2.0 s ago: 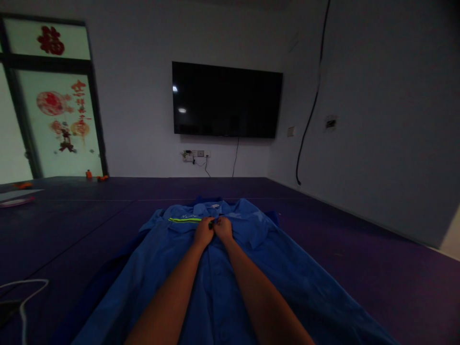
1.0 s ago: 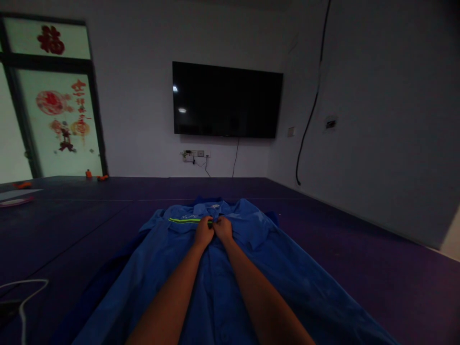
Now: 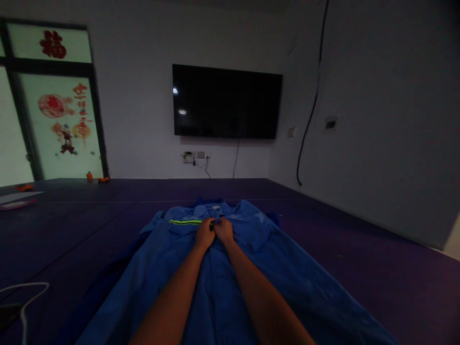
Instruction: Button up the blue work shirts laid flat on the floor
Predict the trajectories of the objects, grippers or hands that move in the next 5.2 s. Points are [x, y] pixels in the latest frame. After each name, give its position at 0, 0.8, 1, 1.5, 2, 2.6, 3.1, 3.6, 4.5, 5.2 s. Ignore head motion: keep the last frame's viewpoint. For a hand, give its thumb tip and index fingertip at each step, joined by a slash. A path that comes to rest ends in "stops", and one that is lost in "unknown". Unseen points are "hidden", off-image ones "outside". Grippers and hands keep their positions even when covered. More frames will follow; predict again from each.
blue work shirt with neon stripe: [214, 263] [215, 263] [215, 264] [215, 263] [215, 262] [215, 275] [218, 277] [213, 279] stops
left hand: [212, 229]/[216, 220] [213, 229]/[216, 220] [213, 229]/[216, 220] [212, 228]/[215, 219] [215, 227]/[213, 222] [214, 239]/[213, 243] [209, 245]/[212, 248] [211, 241]/[212, 249] stops
right hand: [216, 226]/[215, 228] [217, 222]/[215, 227] [217, 223]/[215, 227] [216, 222]/[215, 227] [222, 216]/[218, 220] [214, 234]/[211, 231] [220, 245]/[216, 248] [217, 245]/[214, 245] [215, 241]/[214, 245] [216, 241]/[215, 246]

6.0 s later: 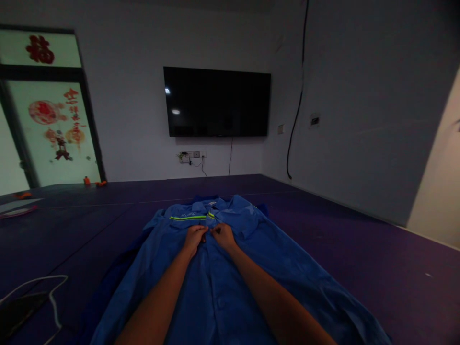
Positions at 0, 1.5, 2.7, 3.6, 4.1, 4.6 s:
left hand: [209, 227]/[208, 234] [207, 231]/[210, 228] [206, 234]/[210, 227] [206, 236]/[209, 230] [207, 234]/[209, 230] [210, 231]/[207, 237]

